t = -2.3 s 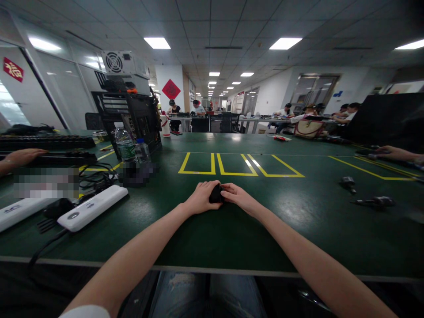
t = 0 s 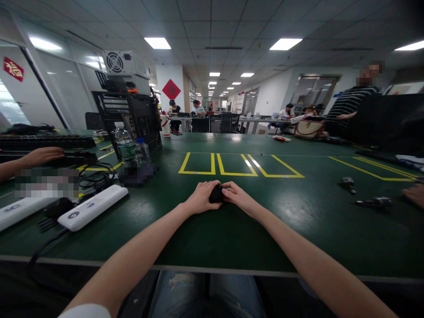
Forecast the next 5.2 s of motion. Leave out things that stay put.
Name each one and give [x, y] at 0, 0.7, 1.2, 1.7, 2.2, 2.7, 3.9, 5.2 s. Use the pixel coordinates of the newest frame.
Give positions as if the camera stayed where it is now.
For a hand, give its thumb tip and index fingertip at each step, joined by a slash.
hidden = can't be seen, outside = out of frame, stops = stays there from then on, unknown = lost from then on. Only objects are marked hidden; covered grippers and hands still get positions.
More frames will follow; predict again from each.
black computer mouse: [216, 194] [216, 194] [215, 194] [216, 194] [216, 194] [216, 193] [212, 191] [186, 191]
left hand: [221, 205]/[223, 184] [221, 205]/[222, 185] [221, 205]/[222, 185] [221, 206]/[222, 185] [221, 205]/[222, 184] [221, 204]/[221, 184] [216, 199]/[214, 185] [191, 203]/[190, 186]
right hand: [224, 190]/[222, 188] [223, 194]/[222, 188] [224, 193]/[221, 188] [224, 191]/[222, 188] [224, 192]/[222, 187] [222, 201]/[219, 188] [221, 201]/[221, 193] [188, 192]/[190, 184]

